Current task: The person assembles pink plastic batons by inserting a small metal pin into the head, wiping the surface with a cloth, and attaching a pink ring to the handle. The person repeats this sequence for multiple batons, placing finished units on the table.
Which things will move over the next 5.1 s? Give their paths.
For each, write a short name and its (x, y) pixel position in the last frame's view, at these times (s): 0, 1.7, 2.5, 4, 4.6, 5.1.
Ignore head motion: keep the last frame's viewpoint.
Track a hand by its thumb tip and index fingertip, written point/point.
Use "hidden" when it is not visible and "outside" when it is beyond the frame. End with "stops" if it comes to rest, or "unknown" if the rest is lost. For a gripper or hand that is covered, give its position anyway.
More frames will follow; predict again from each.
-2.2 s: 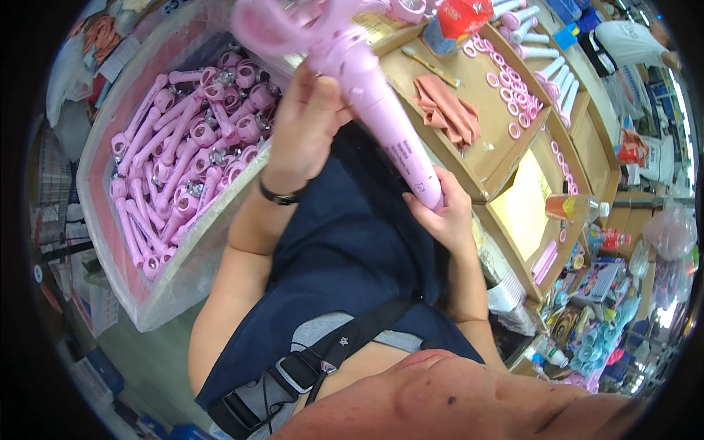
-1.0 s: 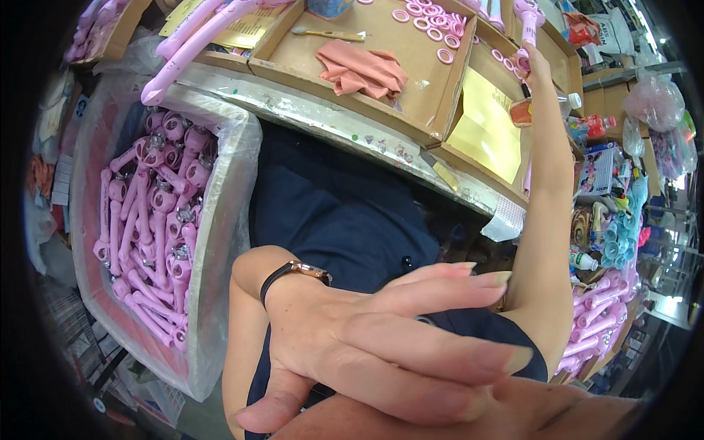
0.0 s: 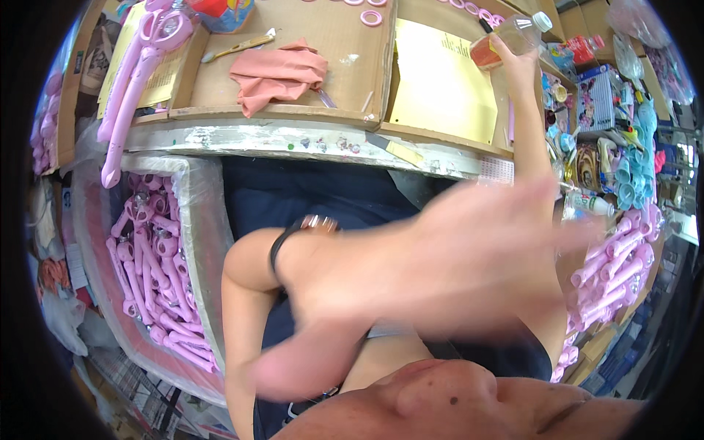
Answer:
pink wand with silver crown: hidden (155, 228) (127, 320) (277, 114) (295, 126) (206, 146)
salmon cloth: (278, 75) (278, 75) (303, 36) (256, 171) (275, 88) (271, 208)
clear bottle of amber drink: (508, 41) (425, 3) stops
left hand: (403, 346)/(523, 278) (149, 246)/(161, 241) (175, 321)/(158, 321) (315, 232)/(298, 193) (290, 232)/(273, 196) (198, 225)/(199, 180)
right hand: (491, 38)/(523, 36) (579, 128)/(588, 127) outside/(318, 5) (258, 159)/(251, 138) (303, 57)/(274, 60) (266, 224)/(259, 190)

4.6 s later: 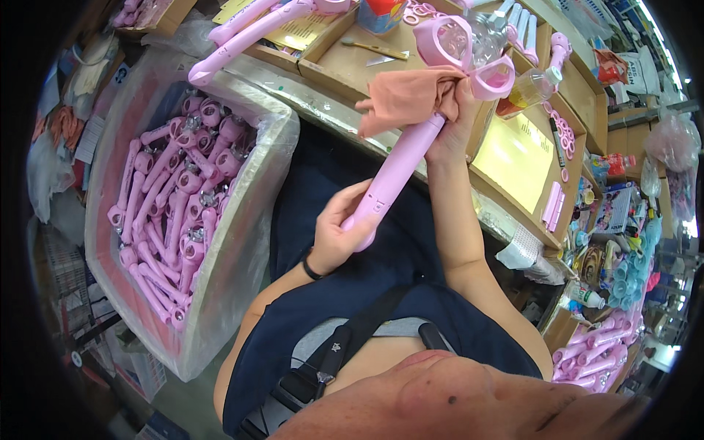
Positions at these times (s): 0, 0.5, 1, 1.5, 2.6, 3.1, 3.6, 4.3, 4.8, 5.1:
pink wand with silver crown: (424, 132) (324, 107) (281, 153) (292, 165) (343, 214) (335, 193) (346, 202) (348, 201) (314, 193) (314, 150)
salmon cloth: (409, 97) (347, 191) (368, 228) (403, 141) (363, 144) (352, 124) (367, 132) (436, 123) (477, 78) (453, 92)
left hand: (368, 215)/(365, 178) (288, 164)/(302, 130) (222, 138)/(261, 108) (310, 134)/(299, 114) (364, 205)/(362, 155) (355, 192)/(334, 142) (368, 200)/(364, 166) (370, 199)/(348, 138) (301, 182)/(338, 160) (295, 122)/(300, 97)
right hand: (456, 88)/(429, 77) (341, 201)/(347, 170) (370, 214)/(356, 206) (404, 147)/(399, 126) (399, 111)/(384, 76) (355, 144)/(388, 115) (407, 110)/(373, 93) (408, 130)/(382, 121) (482, 77)/(490, 68) (357, 184)/(364, 151)

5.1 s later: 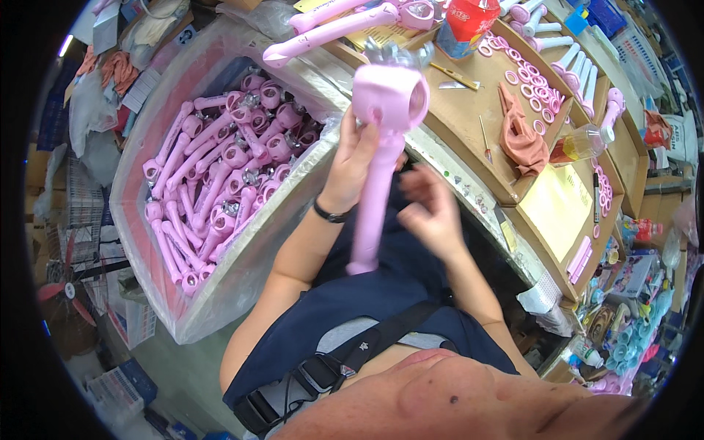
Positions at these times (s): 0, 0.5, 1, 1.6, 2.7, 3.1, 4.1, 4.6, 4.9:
pink wand with silver crown: (382, 159) (393, 164) (390, 162) (389, 158) (353, 158) (362, 166) (372, 172) stops
small red-handled screwdriver: (486, 144) (486, 144) (486, 144) (486, 144) (448, 166) (432, 175) (441, 164) (438, 164) (437, 184)
left hand: (371, 129)/(377, 104) (371, 115)/(345, 89) (344, 120)/(360, 98) (372, 118)/(337, 100) (307, 112)/(369, 103) (322, 114)/(384, 114) (359, 126)/(373, 110) (357, 127)/(378, 121) (349, 123)/(377, 125)
right hand: (412, 200)/(424, 170) (393, 242)/(392, 215) (393, 242)/(385, 219) (410, 226)/(425, 188) (494, 147)/(504, 150) (440, 187)/(442, 173) (454, 165)/(447, 166) (451, 166)/(447, 171) (446, 197)/(453, 189)

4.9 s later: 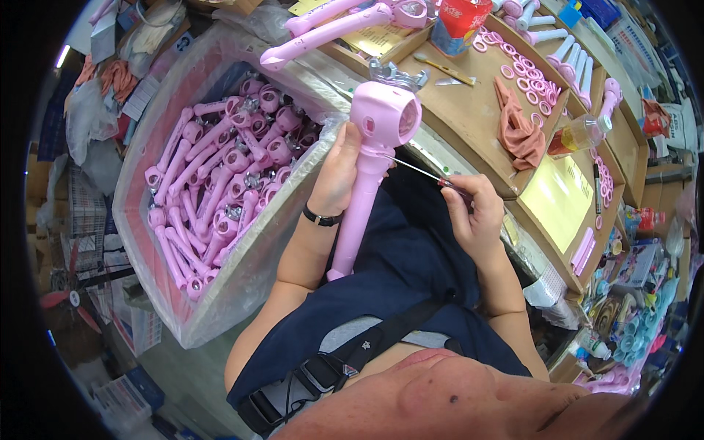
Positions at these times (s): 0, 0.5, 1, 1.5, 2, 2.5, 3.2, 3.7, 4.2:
pink wand with silver crown: (368, 173) (371, 177) (373, 178) (377, 186) (374, 186) (365, 175) (374, 185) (367, 193) (353, 140)
small red-handled screwdriver: (436, 178) (431, 181) (432, 184) (434, 196) (430, 193) (435, 182) (436, 184) (437, 198) (419, 207)
left hand: (346, 121)/(374, 123) (355, 131)/(374, 115) (359, 135)/(376, 116) (363, 145)/(375, 123) (360, 142)/(378, 124) (337, 122)/(385, 133) (359, 165)/(361, 119) (354, 171)/(362, 125) (296, 117)/(360, 96)
right hand: (445, 191)/(452, 183) (434, 190)/(441, 183) (436, 192)/(440, 185) (437, 200)/(439, 200) (439, 193)/(434, 199) (440, 196)/(448, 182) (449, 175)/(436, 192) (434, 203)/(435, 203) (379, 239)/(405, 216)

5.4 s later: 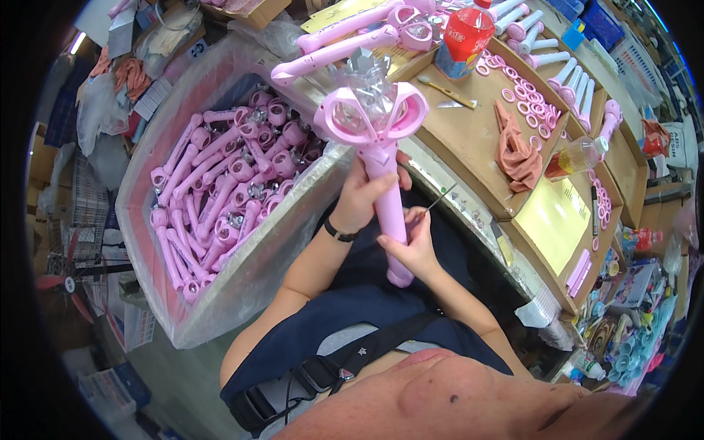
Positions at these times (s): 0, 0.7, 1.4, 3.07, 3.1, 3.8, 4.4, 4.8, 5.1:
pink wand with silver crown: (382, 167) (404, 174) (393, 176) (372, 177) (372, 177) (366, 184) (366, 187) (371, 190) (364, 189)
small red-handled screwdriver: (430, 207) (443, 225) (437, 230) (431, 184) (432, 183) (422, 180) (421, 187) (427, 195) (435, 200)
left hand: (386, 172)/(395, 148) (407, 177)/(419, 164) (405, 186)/(412, 158) (368, 153)/(373, 134) (370, 154)/(374, 135) (361, 155)/(372, 143) (357, 154)/(376, 153) (356, 150)/(390, 160) (347, 149)/(382, 159)
right hand: (379, 235)/(409, 217) (389, 242)/(416, 234) (386, 250)/(413, 241) (442, 181)/(430, 195) (443, 182)/(432, 198) (432, 197)/(433, 180) (423, 198)/(432, 192) (427, 205)/(439, 202) (437, 206)/(447, 204)

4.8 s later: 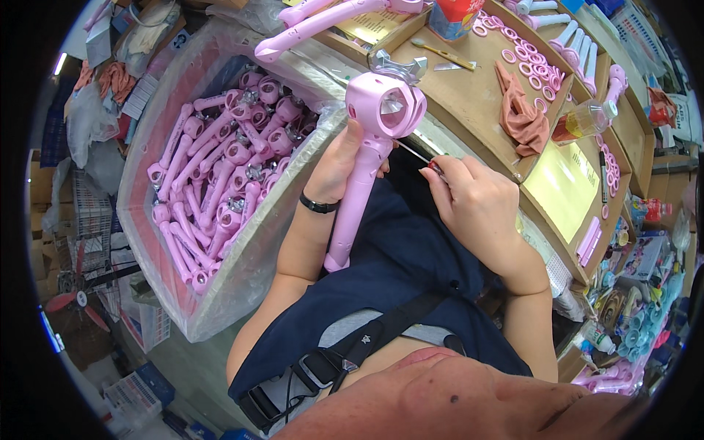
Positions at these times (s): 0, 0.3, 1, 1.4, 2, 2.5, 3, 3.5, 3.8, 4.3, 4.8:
pink wand with silver crown: (368, 161) (362, 160) (366, 164) (364, 162) (368, 165) (367, 167) (368, 166) (367, 120) (387, 124) (379, 131) (387, 133)
small red-handled screwdriver: (429, 163) (438, 167) (430, 156) (430, 155) (431, 157) (423, 162) (430, 166) (420, 193) (429, 200) (426, 214) (427, 212)
left hand: (349, 120)/(387, 128) (339, 119)/(378, 127) (365, 136)/(366, 120) (335, 123)/(375, 135) (345, 131)/(368, 127) (345, 134)/(367, 129) (346, 133)/(368, 127) (320, 95)/(380, 90) (396, 131)/(398, 113) (323, 108)/(386, 89) (393, 139)/(394, 112)
right hand: (430, 174)/(442, 170) (440, 174)/(451, 172) (434, 167)/(437, 163) (434, 169)/(438, 153) (436, 167)/(439, 153) (431, 173)/(429, 168) (430, 174)/(434, 168) (378, 224)/(402, 201) (385, 223)/(410, 208) (389, 232)/(412, 214) (391, 231)/(413, 213)

